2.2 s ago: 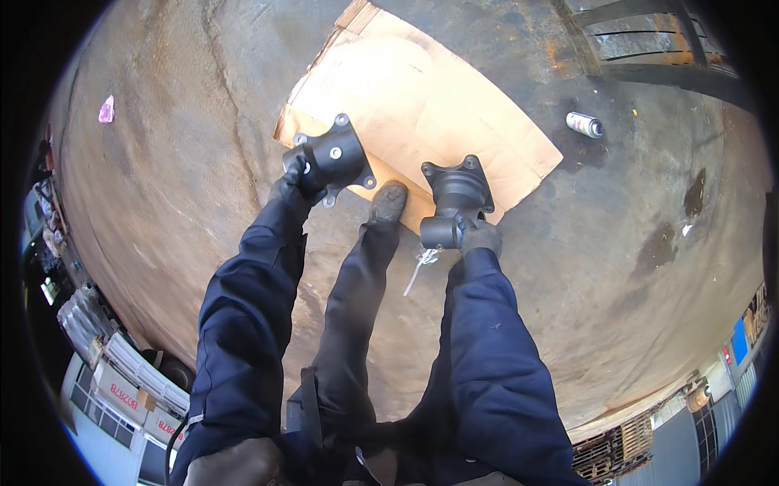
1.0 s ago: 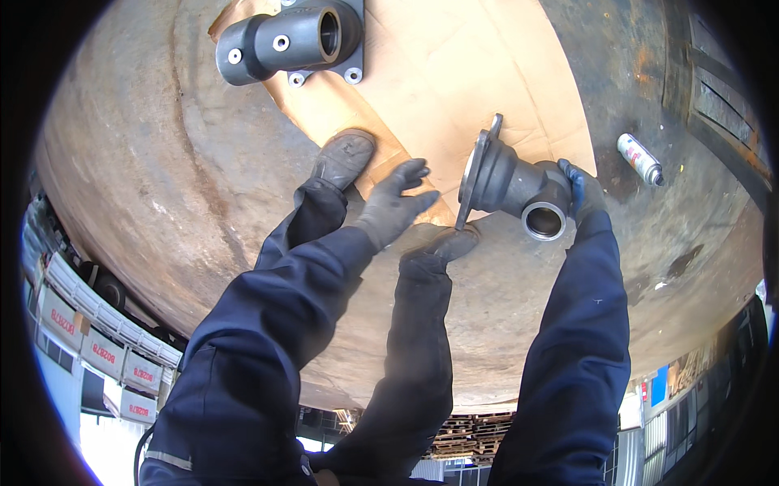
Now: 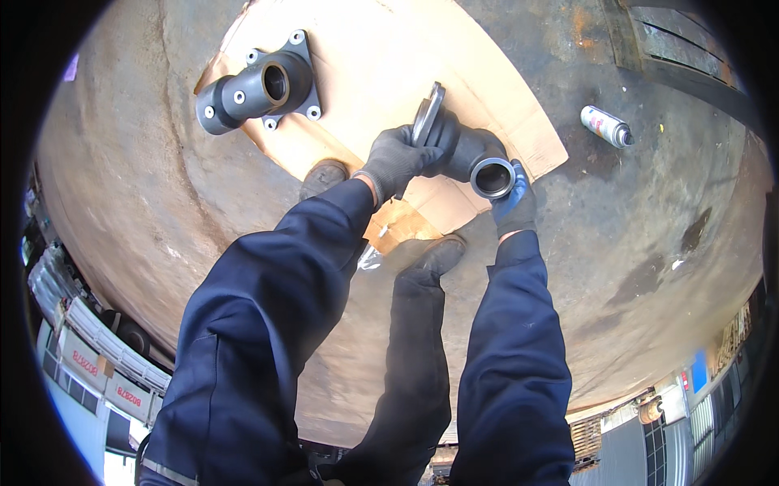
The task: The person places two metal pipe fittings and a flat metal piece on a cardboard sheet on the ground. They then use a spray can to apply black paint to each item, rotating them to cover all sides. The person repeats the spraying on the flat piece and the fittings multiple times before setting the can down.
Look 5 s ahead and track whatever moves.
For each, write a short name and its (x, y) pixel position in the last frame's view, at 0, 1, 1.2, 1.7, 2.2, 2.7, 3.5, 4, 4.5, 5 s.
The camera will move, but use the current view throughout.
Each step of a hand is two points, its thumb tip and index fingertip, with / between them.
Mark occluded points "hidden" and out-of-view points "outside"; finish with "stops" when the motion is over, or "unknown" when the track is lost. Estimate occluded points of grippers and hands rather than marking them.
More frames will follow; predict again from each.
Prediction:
black flanged metal pipe fitting: (461, 148) (452, 148) (452, 148) (446, 143) (451, 147) stops
left hand: (439, 152)/(431, 143) (343, 290)/(340, 266) (346, 319)/(342, 299) (356, 320)/(357, 300) (354, 315)/(355, 294) (356, 314)/(357, 297) (353, 234)/(356, 227) (397, 136)/(426, 121) (350, 193)/(358, 194) (367, 243)/(374, 232)
right hand: (517, 162)/(507, 157) (450, 284)/(441, 288) (438, 223)/(454, 199) (421, 156)/(445, 109) (382, 253)/(399, 234) (381, 280)/(391, 281) (388, 287)/(402, 271) (348, 313)/(350, 299) (356, 299)/(355, 286) (380, 281)/(390, 264)

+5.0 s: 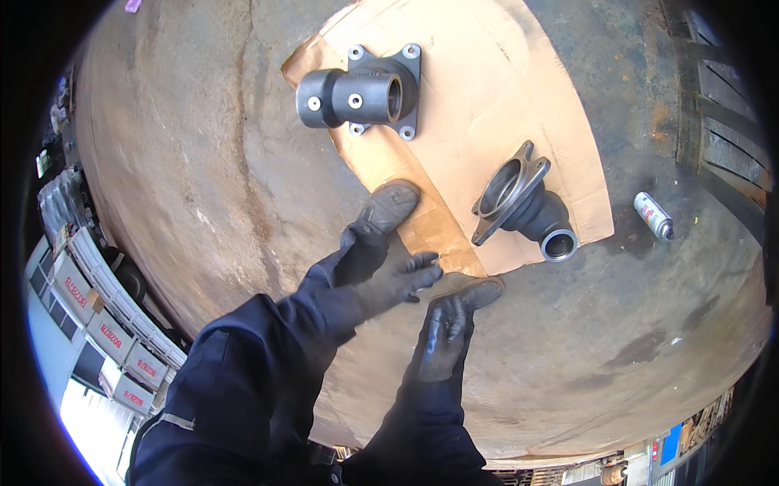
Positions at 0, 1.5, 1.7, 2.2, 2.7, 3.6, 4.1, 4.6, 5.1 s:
right hand: (435, 312)/(443, 296) (595, 440)/(600, 429) (617, 438)/(618, 428) (613, 445)/(614, 431) unknown

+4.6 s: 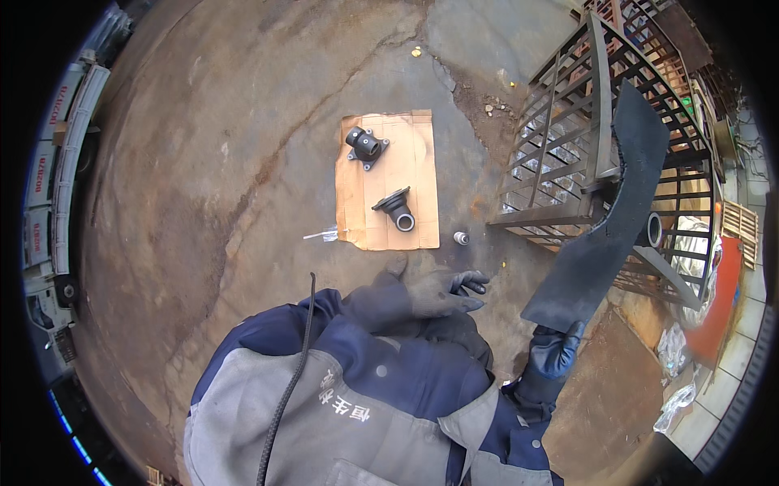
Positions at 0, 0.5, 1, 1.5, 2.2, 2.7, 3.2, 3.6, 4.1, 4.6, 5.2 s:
flat black notched plate: (628, 209) (543, 208) (427, 161) (355, 196) (333, 166) (324, 142) (336, 149) (357, 170) (391, 177) stops
left hand: (470, 306)/(485, 280) (473, 290)/(478, 266) (380, 216)/(385, 201) (327, 248)/(326, 238) (290, 201)/(297, 194) (285, 182)/(292, 177) (295, 184)/(300, 179) (318, 196)/(323, 192) (350, 188)/(355, 185) (347, 189)/(352, 188) (348, 195)/(353, 193)
right hand: (586, 326)/(582, 301) (494, 291)/(497, 276) (599, 273)/(616, 265) (488, 296)/(493, 294) (419, 339)/(425, 341) (538, 266)/(552, 265) (404, 303)/(415, 305) (404, 288)/(417, 293) (434, 258)/(450, 268) (447, 245)/(468, 261) (468, 245)/(476, 248)

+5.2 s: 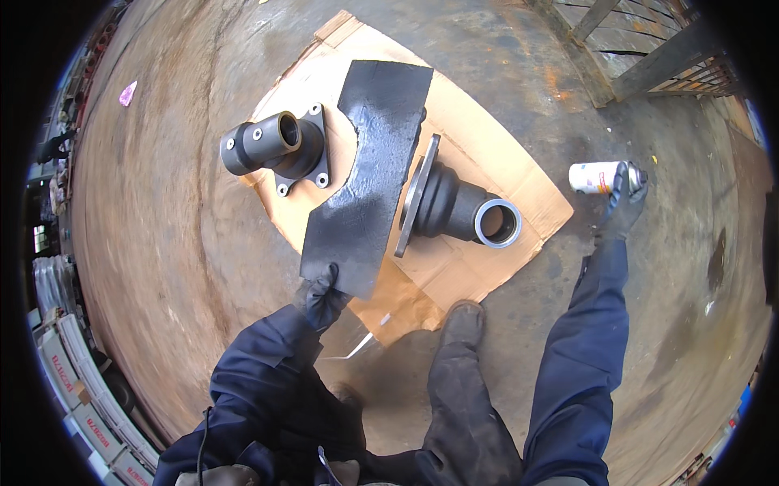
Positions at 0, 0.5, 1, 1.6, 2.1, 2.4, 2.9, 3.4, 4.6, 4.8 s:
flat black notched plate: (376, 174) (386, 175) (401, 165) (394, 163) (394, 164) (395, 163) (391, 161) (396, 157) (409, 170) (408, 170)
white spray paint can: (604, 179) (555, 295) (524, 310) (516, 317) (518, 296) (503, 283) (493, 290) (487, 291) (479, 262) (466, 281)
left hand: (328, 268)/(337, 252) (339, 268)/(350, 251) (347, 257)/(357, 242) (343, 252)/(352, 241) (346, 253)/(351, 242) (347, 253)/(352, 241) (348, 255)/(354, 246) (362, 261)/(358, 248) (384, 278)/(381, 257) (384, 278)/(382, 257)
right hand: (622, 170)/(632, 167) (606, 275)/(586, 249) (555, 286)/(560, 251) (540, 296)/(555, 254) (508, 288)/(550, 225) (483, 279)/(513, 210) (477, 278)/(507, 216) (465, 283)/(499, 225) (459, 270)/(472, 208) (455, 284)/(453, 231)

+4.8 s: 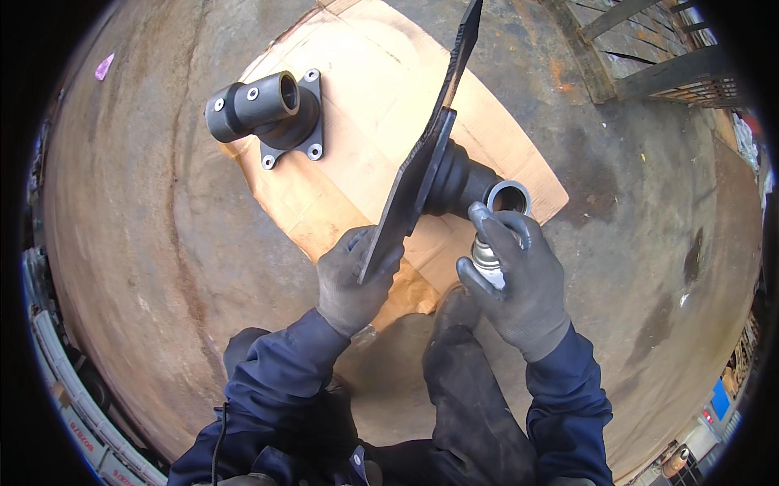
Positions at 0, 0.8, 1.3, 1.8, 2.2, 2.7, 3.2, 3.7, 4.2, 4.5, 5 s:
flat black notched plate: (426, 142) (428, 135) (427, 137) (424, 139) (425, 139) (422, 139) (380, 111) (386, 44) (404, 67) stops
white spray paint can: (491, 261) (525, 218) (554, 234) (539, 228) (549, 235) (514, 212) (522, 288) (512, 303) (511, 314) (514, 312) (527, 307)
left hand: (394, 258)/(393, 235) (394, 254)/(391, 235) (391, 252)/(387, 241) (390, 257)/(386, 236) (391, 255)/(386, 238) (387, 255)/(386, 236) (347, 219)/(338, 198) (354, 103)/(352, 99) (483, 255)/(485, 232) (514, 226)/(520, 196) (543, 168)/(554, 142)
right hand: (477, 264)/(485, 208) (511, 220)/(525, 158) (535, 232)/(562, 176) (522, 236)/(538, 185) (526, 237)/(550, 185) (501, 218)/(523, 163) (512, 267)/(550, 231) (501, 288)/(535, 254) (506, 295)/(536, 265) (509, 294)/(538, 265) (526, 290)/(555, 263)

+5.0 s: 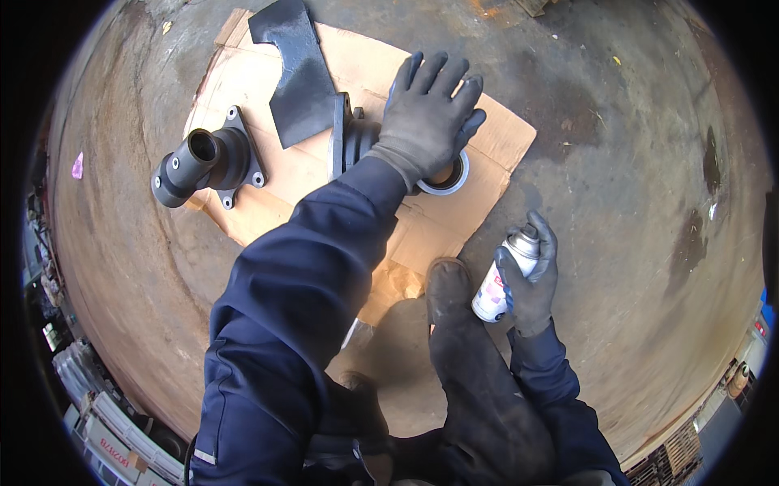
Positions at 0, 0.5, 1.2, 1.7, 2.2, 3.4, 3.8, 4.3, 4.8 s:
black flanged metal pipe fitting: (377, 148) (377, 148) (377, 148) (377, 148) (377, 148) (394, 170) (408, 206) (418, 231) (390, 208)
white spray paint can: (506, 273) (504, 275) (504, 276) (487, 268) (515, 191) (518, 161) stops
left hand: (473, 110)/(475, 76) (464, 190)/(458, 160) (390, 243)/(376, 216) (368, 226)/(332, 184) (314, 201)/(312, 178) (304, 131)/(370, 146) (318, 183)/(383, 202) (337, 208)/(393, 219) (333, 198)/(360, 228)
right hand: (500, 255)/(531, 214) (501, 253)/(530, 214) (503, 251)/(530, 216) (483, 247)/(505, 203) (504, 187)/(552, 147) (450, 187)/(468, 156) (487, 220)/(481, 209) (470, 238)/(473, 216) (491, 217)/(526, 199)

